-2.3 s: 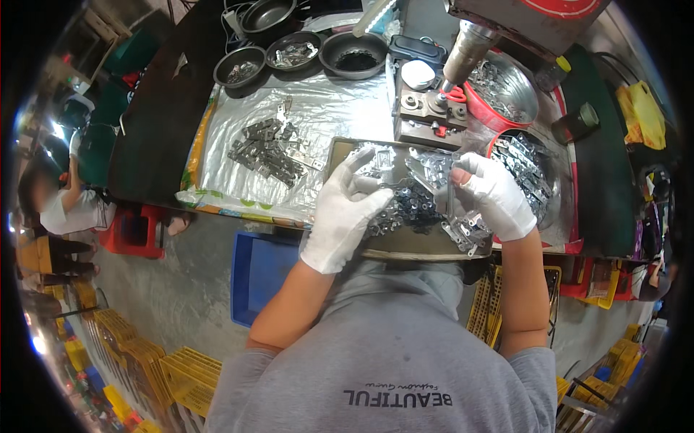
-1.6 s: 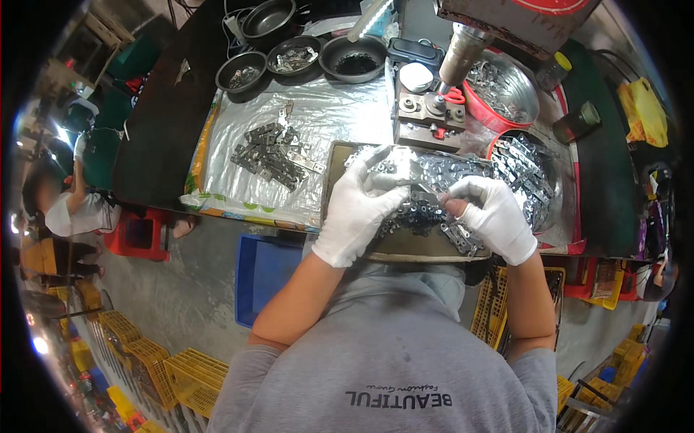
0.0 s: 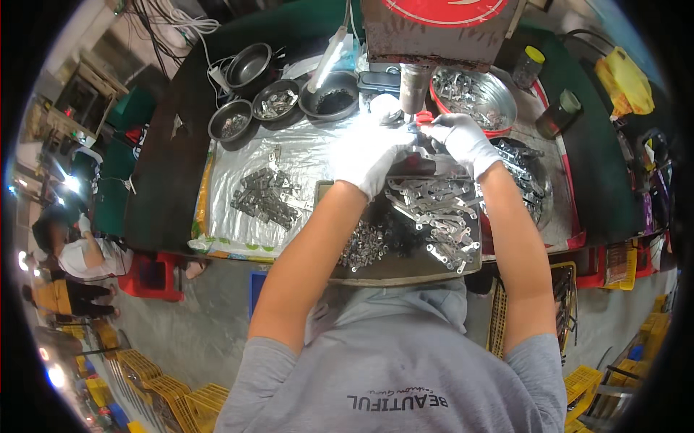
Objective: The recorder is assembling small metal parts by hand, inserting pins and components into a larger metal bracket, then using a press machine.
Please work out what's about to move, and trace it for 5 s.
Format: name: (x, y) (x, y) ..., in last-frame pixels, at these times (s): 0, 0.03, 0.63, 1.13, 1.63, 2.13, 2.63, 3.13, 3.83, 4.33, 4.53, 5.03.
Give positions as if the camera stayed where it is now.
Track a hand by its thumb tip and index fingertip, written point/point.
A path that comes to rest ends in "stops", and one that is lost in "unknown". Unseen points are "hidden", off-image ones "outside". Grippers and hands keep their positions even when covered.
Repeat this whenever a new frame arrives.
metal hinge bracket with linked arms: (418, 132) (417, 131) (419, 130) (415, 140) (411, 125) (412, 126) (403, 127) (404, 185) (389, 203) (324, 193) (313, 195) (307, 200)
left hand: (406, 139)/(405, 109) (407, 138)/(404, 112) (405, 136)/(403, 107) (405, 129)/(405, 112) (398, 110)/(400, 116) (394, 108)/(395, 115) (397, 118)/(400, 115) (400, 195)/(410, 192) (382, 195)/(390, 190) (330, 192)/(330, 180) (323, 195)/(324, 184) (315, 199)/(309, 183)
right hand: (421, 129)/(427, 136) (421, 128)/(426, 135) (422, 124)/(427, 132) (423, 138)/(426, 147) (429, 126)/(432, 131) (427, 125)/(434, 132) (447, 136)/(450, 142) (434, 209)/(435, 209) (428, 207)/(429, 227) (392, 251)/(390, 245) (376, 249)/(373, 242) (364, 242)/(359, 236)

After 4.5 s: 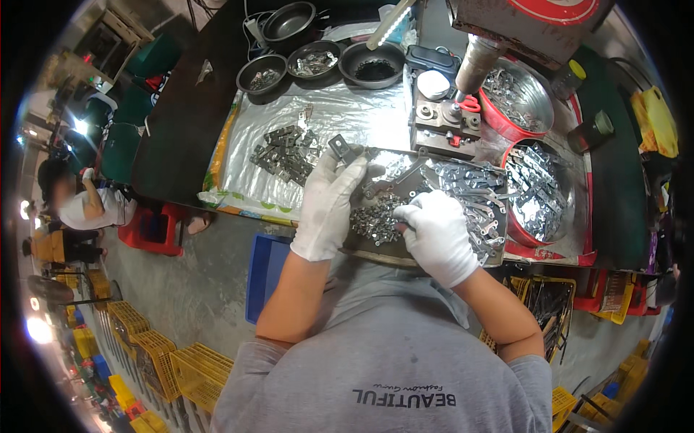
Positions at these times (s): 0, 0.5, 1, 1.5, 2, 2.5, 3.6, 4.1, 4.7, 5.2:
metal hinge bracket with linked arms: (349, 158) (341, 163) (373, 181) (377, 186) (331, 164) (369, 192) (374, 194) (360, 200) (368, 195) (402, 188)
left hand: (361, 159)/(362, 149) (352, 163)/(345, 146) (372, 169)/(364, 151) (379, 169)/(368, 152) (349, 162)/(337, 146) (368, 179)/(359, 157) (384, 202)/(378, 170) (367, 211)/(360, 180) (378, 206)/(373, 179) (411, 199)/(408, 173)
right hand: (403, 226)/(401, 219) (391, 217)/(387, 211) (405, 207)/(398, 191) (415, 205)/(417, 178) (420, 232)/(422, 230) (438, 207)/(437, 197) (419, 209)/(415, 201) (418, 196)/(417, 197) (427, 196)/(429, 192) (431, 205)/(433, 197)

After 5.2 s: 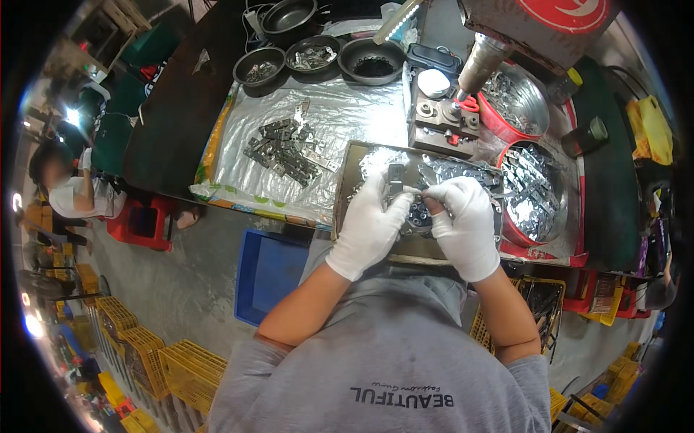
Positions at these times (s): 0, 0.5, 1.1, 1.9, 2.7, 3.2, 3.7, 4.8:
metal hinge bracket with linked arms: (401, 184) (407, 187) (394, 186) (395, 171) (393, 174) (430, 174) (423, 181) (422, 187)
flat shiny metal link plate: hidden hidden hidden hidden (524, 202) (459, 193) (430, 213) (425, 227)
left hand: (410, 195)/(407, 169) (413, 197)/(409, 171) (403, 186)/(396, 158) (398, 180)/(390, 156) (401, 178)/(391, 156) (438, 176)/(431, 153) (434, 181)/(430, 155) (430, 196)/(430, 166)
right hand: (430, 202)/(432, 193) (428, 198)/(429, 194) (424, 235)/(418, 223) (482, 211)/(485, 200) (525, 212)/(525, 202) (467, 208)/(469, 197) (439, 207)/(444, 201) (435, 219)/(439, 217)

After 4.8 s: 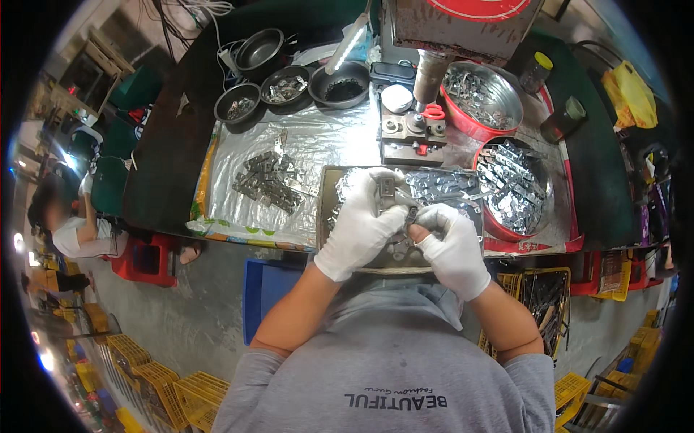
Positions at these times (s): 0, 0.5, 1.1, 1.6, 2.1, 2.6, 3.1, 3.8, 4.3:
metal hinge bracket with linked arms: (394, 201) (397, 198) (410, 129) (414, 129) (411, 129) (404, 112) (407, 114) (363, 129) (382, 191)
flat shiny metal link plate: (401, 238) (406, 233) (411, 143) (415, 140) (413, 140) (409, 119) (411, 120) hidden hidden
left hand: (402, 208)/(399, 180) (411, 203)/(405, 177) (415, 114)/(414, 98) (412, 112)/(413, 105) (415, 110)/(417, 97) (399, 89)/(389, 96) (401, 103)/(400, 93) (362, 121)/(352, 108) (351, 155)/(363, 172)
right hand: (410, 229)/(415, 227) (415, 223)/(423, 216) (530, 217)/(543, 214) (526, 216)/(533, 216) (525, 216)/(532, 216) (524, 216)/(530, 216) (524, 217)/(530, 217) (498, 192)/(501, 188) (422, 188)/(423, 205)

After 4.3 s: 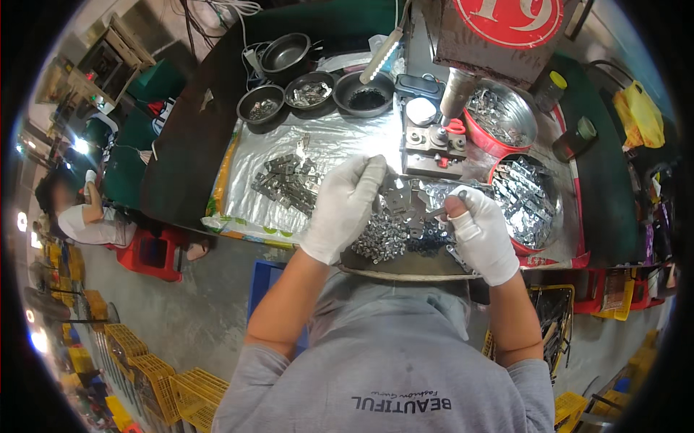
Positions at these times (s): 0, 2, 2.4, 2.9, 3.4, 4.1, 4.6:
metal hinge bracket with linked arms: (407, 198) (342, 257) (449, 181) (493, 205) (455, 193) (437, 207) (419, 229)
left hand: (380, 162)/(389, 179) (269, 248)/(296, 244) (240, 256)/(247, 253) (312, 237)/(303, 240) (314, 231)/(306, 233) (316, 229)/(323, 229) (333, 232)/(336, 225)
right hand: (445, 198)/(444, 215) (362, 240)/(380, 248) (475, 191)/(489, 168) (504, 210)/(520, 178) (473, 198)/(470, 168) (466, 190)/(445, 191) (443, 198)/(440, 222)

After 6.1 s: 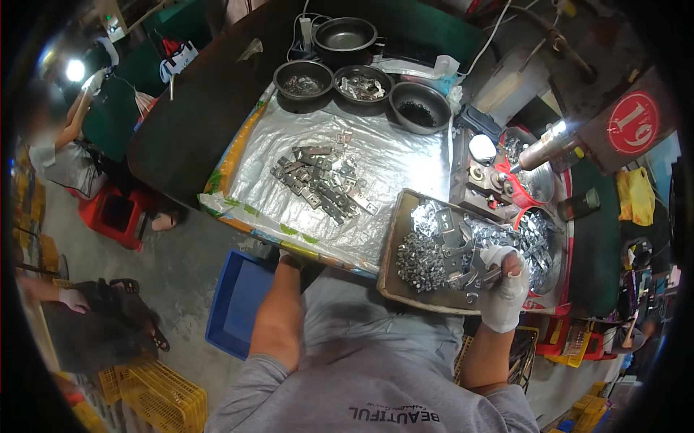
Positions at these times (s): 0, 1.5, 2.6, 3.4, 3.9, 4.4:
metal hinge bracket with linked arms: (466, 258) (466, 260) (418, 252) (283, 172) (287, 167) (72, 103)
right hand: (518, 250)/(489, 271) (515, 252)/(488, 271) (460, 238)/(453, 262) (434, 231)/(427, 221) (452, 266)/(447, 253) (465, 257)/(457, 244)

